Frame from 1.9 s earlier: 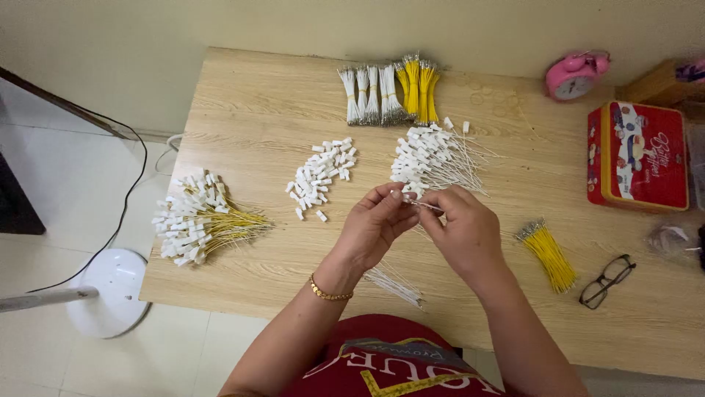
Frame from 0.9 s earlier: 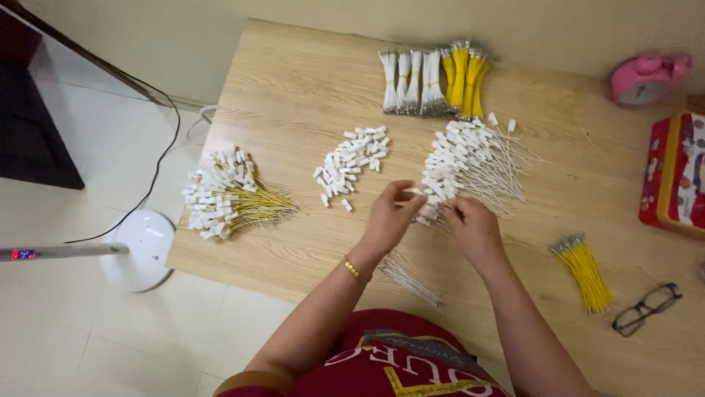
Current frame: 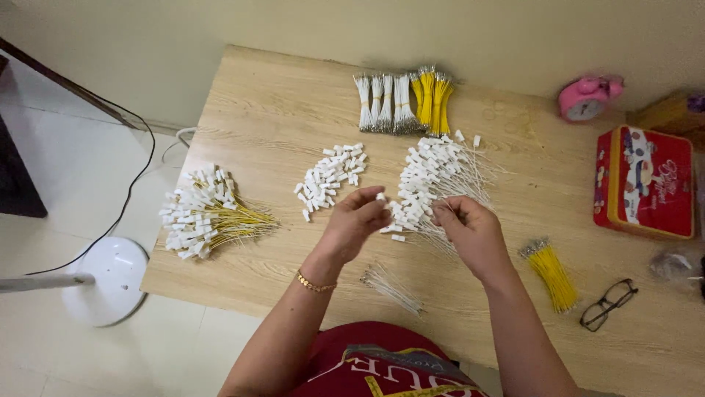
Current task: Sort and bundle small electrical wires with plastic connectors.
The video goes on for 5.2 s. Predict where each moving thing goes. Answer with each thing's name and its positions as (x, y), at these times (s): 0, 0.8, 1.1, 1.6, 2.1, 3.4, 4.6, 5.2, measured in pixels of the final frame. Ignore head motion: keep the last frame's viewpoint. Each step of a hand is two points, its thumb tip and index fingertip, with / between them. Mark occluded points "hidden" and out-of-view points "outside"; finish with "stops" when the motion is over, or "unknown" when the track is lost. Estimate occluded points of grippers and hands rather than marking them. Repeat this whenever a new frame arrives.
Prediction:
bunch of white wires: (391, 290) (391, 290) (391, 290) (391, 290) (391, 290) (391, 290) (391, 290) (382, 274)
few white wires: (443, 206) (438, 215) (443, 216) (419, 218) (427, 221) (444, 217) hidden hidden
white plastic connector: (381, 197) (414, 203) (416, 202) (402, 212) hidden hidden hidden hidden
left hand: (383, 202)/(381, 188) (415, 203)/(410, 201) (413, 202)/(409, 201) (402, 211)/(391, 206) (309, 223)/(304, 220) (413, 206)/(415, 196) (371, 231)/(365, 218) (352, 260)/(349, 251)
right hand: (439, 212)/(436, 211) (438, 220)/(433, 215) (437, 220)/(435, 215) (418, 221)/(417, 221) (429, 228)/(428, 222) (442, 221)/(441, 219) (423, 226)/(423, 223) (391, 278)/(395, 274)

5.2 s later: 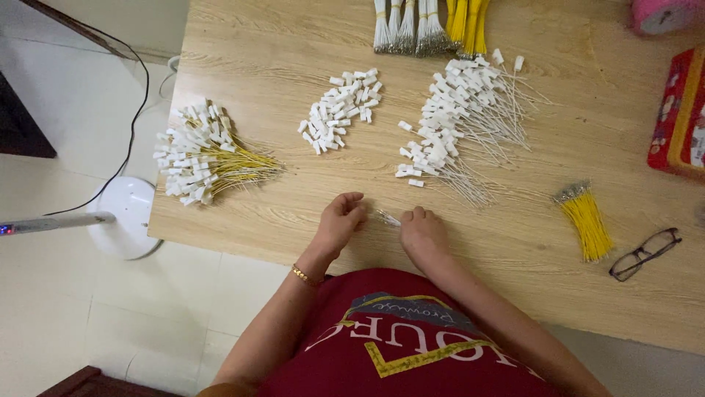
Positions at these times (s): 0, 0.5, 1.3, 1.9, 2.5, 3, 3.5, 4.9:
bunch of white wires: (397, 223) (429, 195) (435, 204) (463, 188) (494, 236) (509, 233) (503, 231) (458, 216)
left hand: (364, 208)/(361, 196) (366, 195)/(364, 186) (334, 147)/(327, 140) (363, 145)/(361, 135) (421, 191)/(431, 172) (416, 177)/(423, 176) (415, 180)/(430, 177) (413, 199)/(421, 189)
right hand: (406, 226)/(410, 221) (430, 205)/(429, 199) (426, 213)/(427, 215) (433, 185)/(434, 187) (452, 211)/(457, 206) (463, 211)/(468, 204) (460, 212)/(466, 207) (443, 215)/(447, 210)

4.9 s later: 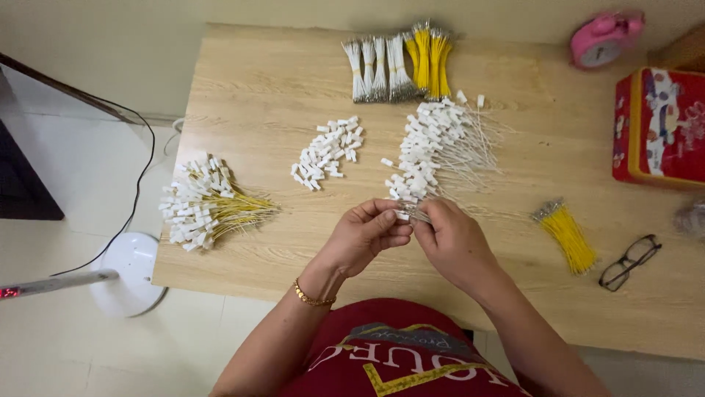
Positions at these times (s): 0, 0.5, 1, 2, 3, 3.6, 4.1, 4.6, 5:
bunch of white wires: (422, 217) (465, 198) (444, 206) (458, 215) (433, 208) (420, 211) (428, 199) (449, 196) (455, 200)
white plastic connector: hidden hidden hidden hidden hidden hidden hidden (388, 181) (405, 181)
left hand: (391, 213)/(397, 205) (390, 233)/(383, 220) (397, 205)/(386, 194) (386, 183)/(396, 181) (395, 187)/(393, 196) (354, 182)/(343, 182) (327, 181)/(322, 183) (394, 188)/(390, 173) (392, 176)/(395, 168)
right hand: (417, 223)/(420, 220) (460, 198)/(462, 201) (430, 210)/(431, 209) (431, 215)/(432, 207) (419, 211)/(421, 204) (414, 215)/(416, 219) (429, 202)/(421, 207) (430, 195)/(431, 190) (429, 204)/(433, 193)

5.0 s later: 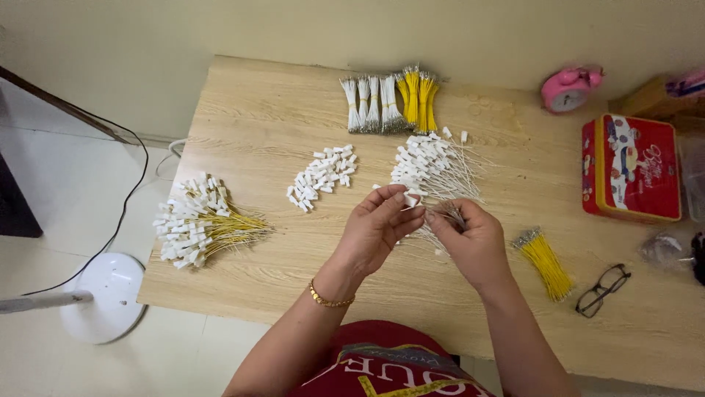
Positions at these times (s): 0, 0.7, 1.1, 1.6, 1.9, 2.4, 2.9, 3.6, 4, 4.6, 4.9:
bunch of white wires: (455, 218) (455, 219) (453, 219) (444, 216) (438, 221) (474, 207) (497, 212) (445, 273) (446, 264) (448, 225) (455, 228)
white plastic connector: (410, 200) (409, 200) (412, 204) (417, 210) (416, 211) (390, 218) hidden hidden hidden hidden hidden
left hand: (399, 195)/(400, 188) (395, 194)/(403, 188) (397, 198)/(403, 192) (404, 204)/(406, 198) (405, 209)/(404, 205) (395, 221)/(386, 211) (353, 186)/(343, 176) (335, 197)/(337, 191) (354, 190)/(342, 185) (346, 194)/(346, 192) (363, 192)/(361, 184)
right hand: (432, 221)/(435, 212) (429, 220)/(423, 216) (430, 221)/(433, 216) (426, 221)/(428, 220) (427, 224)/(426, 222) (464, 200)/(451, 203) (493, 195)/(481, 191) (441, 284)/(449, 291) (446, 271)/(453, 280) (440, 206)/(435, 206) (437, 209)/(442, 212)

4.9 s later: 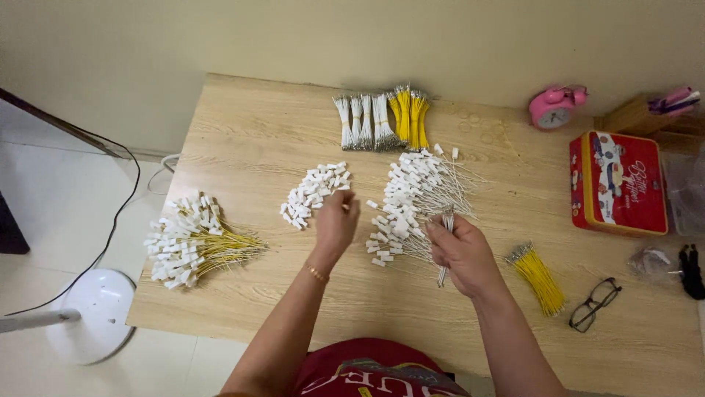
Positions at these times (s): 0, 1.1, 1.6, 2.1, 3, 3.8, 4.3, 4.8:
bunch of white wires: (446, 243) (445, 234) (446, 240) (437, 234) (417, 238) (431, 218) (435, 232) (434, 233)
left hand: (355, 205)/(354, 197) (402, 224)/(407, 217) (390, 212)/(398, 209) (394, 213)/(396, 210) (399, 221)/(389, 217) (380, 197)/(381, 186) (403, 217)/(406, 219) (385, 210)/(389, 201)
right hand: (429, 223)/(433, 226) (420, 238)/(422, 229) (426, 240)/(429, 233) (423, 236)/(421, 234) (407, 243)/(409, 242) (421, 218)/(419, 217) (415, 235)/(418, 230) (417, 235)/(417, 237)

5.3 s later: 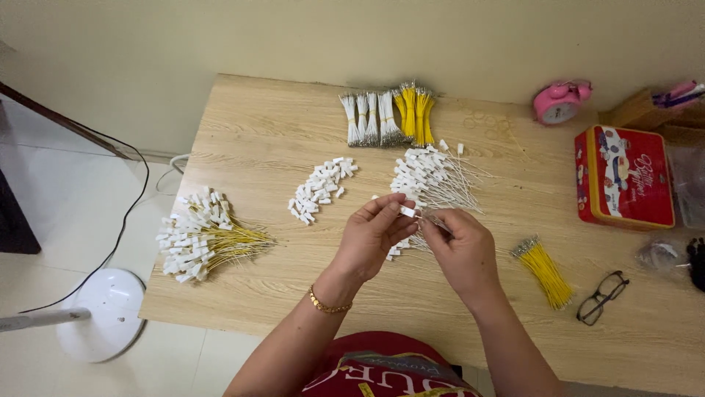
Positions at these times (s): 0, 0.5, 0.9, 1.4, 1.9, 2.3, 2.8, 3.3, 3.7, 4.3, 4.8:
bunch of white wires: (439, 223) (433, 224) (414, 234) (426, 227) (434, 222) (440, 225) (445, 225) (447, 228) (446, 226) (437, 228) (417, 236)
white plastic connector: (408, 212) (409, 215) (391, 222) hidden hidden hidden hidden hidden hidden hidden hidden
white plastic connector: hidden hidden hidden hidden (411, 216) (416, 220) (417, 220) (410, 213) (407, 214) (412, 220) (396, 222)
left hand: (394, 204)/(399, 196) (397, 208)/(402, 201) (387, 216)/(386, 209) (341, 213)/(340, 206) (405, 219)/(408, 210) (408, 216)/(412, 216) (410, 222)/(415, 213) (396, 211)/(400, 205) (395, 211)/(397, 209) (402, 216)/(400, 212) (392, 224)/(387, 217)
right hand: (423, 225)/(423, 222) (419, 226)/(417, 223) (408, 239)/(411, 242) (420, 232)/(416, 232) (419, 228)/(420, 226) (424, 227)/(423, 229) (427, 231)/(426, 226) (427, 234)/(427, 229) (430, 232)/(428, 228) (425, 230)/(424, 233) (411, 243)/(412, 250)

